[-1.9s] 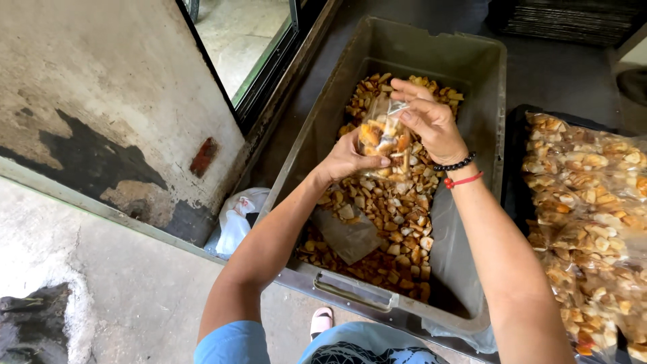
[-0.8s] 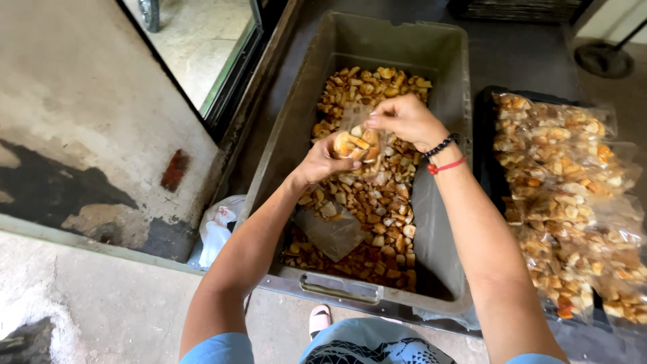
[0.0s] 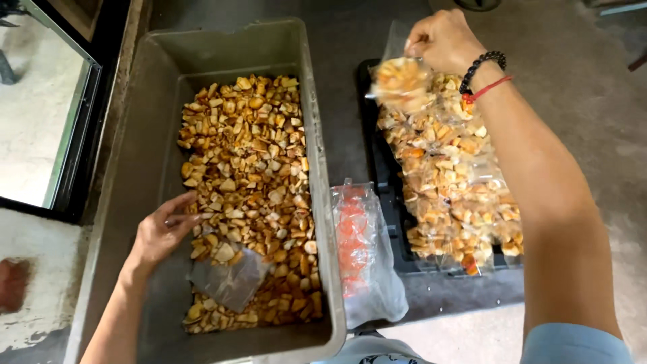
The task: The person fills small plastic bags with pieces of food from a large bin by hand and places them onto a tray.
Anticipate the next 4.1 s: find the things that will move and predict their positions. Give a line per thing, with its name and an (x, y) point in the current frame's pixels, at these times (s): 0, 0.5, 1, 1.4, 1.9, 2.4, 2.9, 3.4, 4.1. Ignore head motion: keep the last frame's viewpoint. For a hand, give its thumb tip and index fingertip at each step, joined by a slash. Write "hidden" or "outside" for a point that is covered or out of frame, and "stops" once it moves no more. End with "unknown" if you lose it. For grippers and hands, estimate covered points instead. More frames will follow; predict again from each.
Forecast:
small clear plastic bag of food pieces: (401, 80) (427, 80) (411, 88) hidden hidden hidden hidden hidden hidden
small clear plastic bag: hidden hidden hidden hidden hidden (222, 226) (194, 189) (193, 227) (181, 200)
left hand: (195, 219)/(188, 194) (186, 227)/(180, 207) (184, 218)/(173, 193) (205, 168)/(189, 138) (220, 202)/(213, 177) (196, 202)/(170, 168) (154, 192)/(158, 189) (169, 192)/(170, 188) (155, 181)/(151, 184)
right hand: (416, 46)/(413, 45) (446, 79)/(438, 77) (426, 92)/(427, 89) (287, 132)/(285, 125) (280, 245)/(282, 240) (214, 189)/(218, 195) (214, 159)/(218, 166) (196, 197)/(200, 197) (178, 168)/(193, 168)

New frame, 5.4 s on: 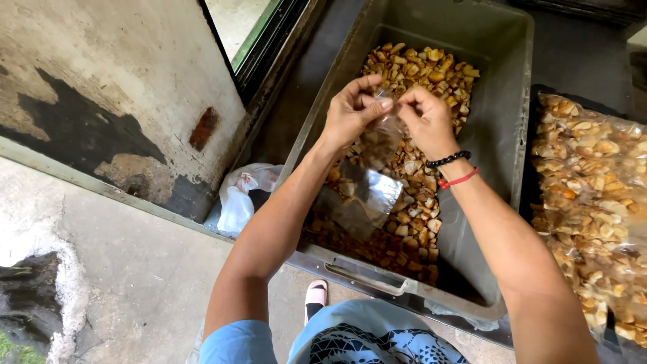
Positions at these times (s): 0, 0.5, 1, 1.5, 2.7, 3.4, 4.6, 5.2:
small clear plastic bag: (377, 134) (354, 112) (352, 98) (362, 107) (379, 151) (373, 146) (378, 158) (382, 135)
handful of golden food pieces: hidden hidden hidden hidden hidden hidden (400, 139) (423, 132)
left hand: (386, 103)/(379, 79) (348, 109)/(353, 101) (351, 108)/(355, 85) (364, 110)/(365, 97) (385, 150)/(381, 135) (381, 136)/(376, 123) (388, 151)/(384, 125) (391, 139)/(386, 104)
right hand: (398, 106)/(399, 107) (400, 130)/(418, 121) (365, 158)/(382, 132) (371, 164)/(374, 142) (389, 117)/(393, 106) (398, 166)/(407, 147) (387, 140)/(391, 117) (411, 107)/(408, 106)

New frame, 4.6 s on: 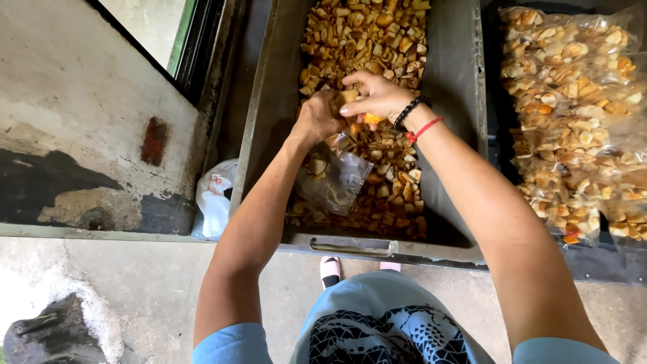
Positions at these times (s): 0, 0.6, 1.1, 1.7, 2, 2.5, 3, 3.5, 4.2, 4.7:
small clear plastic bag: (342, 131) (338, 108) (340, 101) (352, 73) (354, 94) (326, 63) (328, 82) (353, 85) (353, 99) (603, 28)
handful of golden food pieces: (359, 107) (378, 95) hidden hidden hidden hidden hidden hidden hidden hidden
left hand: (349, 122)/(340, 96) (346, 110)/(335, 74) (331, 78)/(320, 58) (355, 115)/(348, 72) (360, 115)/(352, 93) (340, 81)/(326, 53) (342, 89)/(317, 62) (361, 115)/(340, 70) (358, 120)/(351, 90) (312, 120)/(312, 91)
right hand: (344, 112)/(345, 86) (360, 71)/(356, 71) (355, 94)/(357, 97) (374, 55)/(369, 62) (370, 63)/(370, 69) (392, 39)/(391, 37) (383, 170)/(384, 167) (400, 50)/(408, 42) (380, 72)/(383, 71) outside

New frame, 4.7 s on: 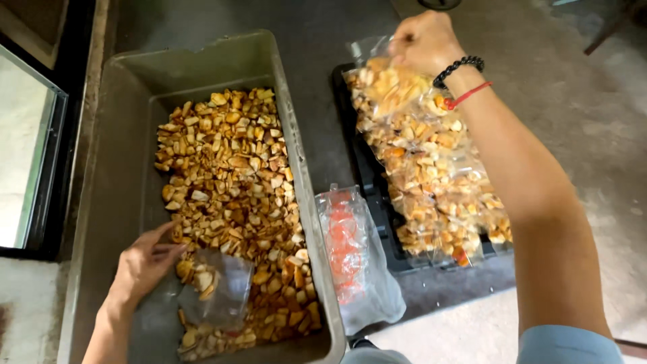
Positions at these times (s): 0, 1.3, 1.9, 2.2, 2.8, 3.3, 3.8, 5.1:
small clear plastic bag: hidden hidden (257, 276) (214, 267) (187, 205) (180, 241) (195, 223) (166, 221)
left hand: (181, 248)/(171, 221) (236, 277)/(229, 259) (242, 265)/(243, 251) (212, 239)/(209, 227) (147, 213)/(152, 211) (161, 215)/(160, 219) (176, 222)/(181, 213) (177, 225)/(167, 213)
right hand: (395, 43)/(396, 44) (264, 154)/(254, 146) (199, 252)/(198, 241) (207, 252)/(208, 226) (217, 178)/(221, 160) (166, 235)/(176, 219) (221, 182)/(224, 183) (290, 303)/(283, 294)

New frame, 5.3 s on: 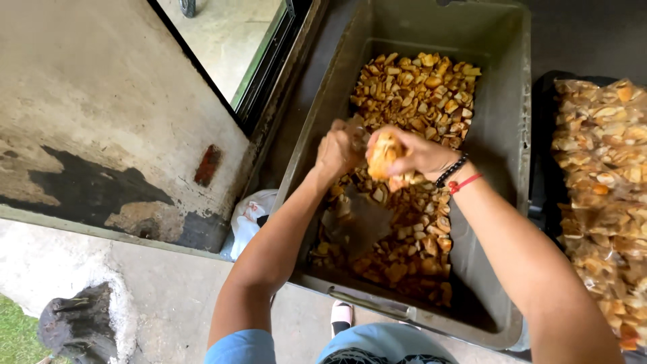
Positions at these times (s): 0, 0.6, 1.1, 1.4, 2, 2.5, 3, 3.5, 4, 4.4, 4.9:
small clear plastic bag: (356, 136) (377, 168) (373, 174) (368, 164) (362, 154) (371, 162) (377, 168) (372, 143) (389, 130) (377, 128) outside
handful of golden food pieces: hidden hidden hidden hidden hidden (413, 136) (381, 143) hidden hidden hidden hidden
left hand: (366, 153)/(361, 131) (378, 160)/(376, 134) (379, 168)/(372, 147) (371, 158)/(368, 129) (363, 153)/(359, 124) (372, 163)/(372, 127) (384, 156)/(375, 134) (371, 126)/(356, 98) (394, 164)/(380, 126) (378, 153)/(371, 130) (375, 165)/(377, 128)
right hand: (386, 181)/(369, 157) (378, 153)/(372, 141) (381, 126)/(380, 126) (398, 170)/(400, 163) (403, 243)/(409, 232) (404, 138)/(406, 128) (377, 131)/(373, 125) (392, 130)/(388, 134) (406, 119)/(401, 116) (392, 109)/(392, 108) outside

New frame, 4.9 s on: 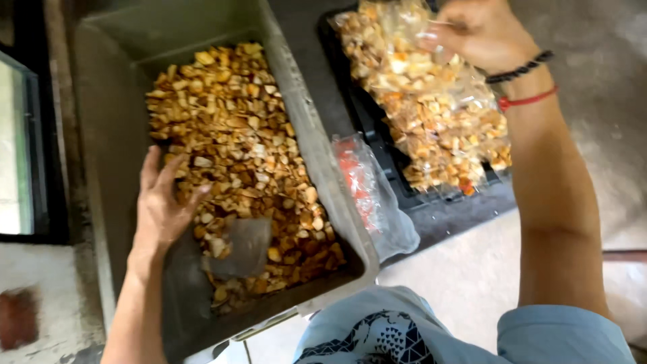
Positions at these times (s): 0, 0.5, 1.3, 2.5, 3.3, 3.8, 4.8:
small clear plastic bag: (406, 51) (446, 114) (451, 117) stops
small clear plastic bag: hidden hidden hidden (176, 152) (206, 155) (185, 165) (160, 162)
left hand: (206, 187)/(179, 154) (189, 182)/(173, 158) (173, 179)/(153, 153) (134, 162)/(140, 155) (139, 156)/(128, 153) (159, 157)/(119, 138) (153, 174)/(146, 159)
right hand: (431, 33)/(429, 39) (462, 110)/(459, 108) (266, 206)/(269, 195) (193, 113)/(194, 115) (197, 139)/(203, 143) (185, 146)/(189, 147) (226, 204)/(235, 183)

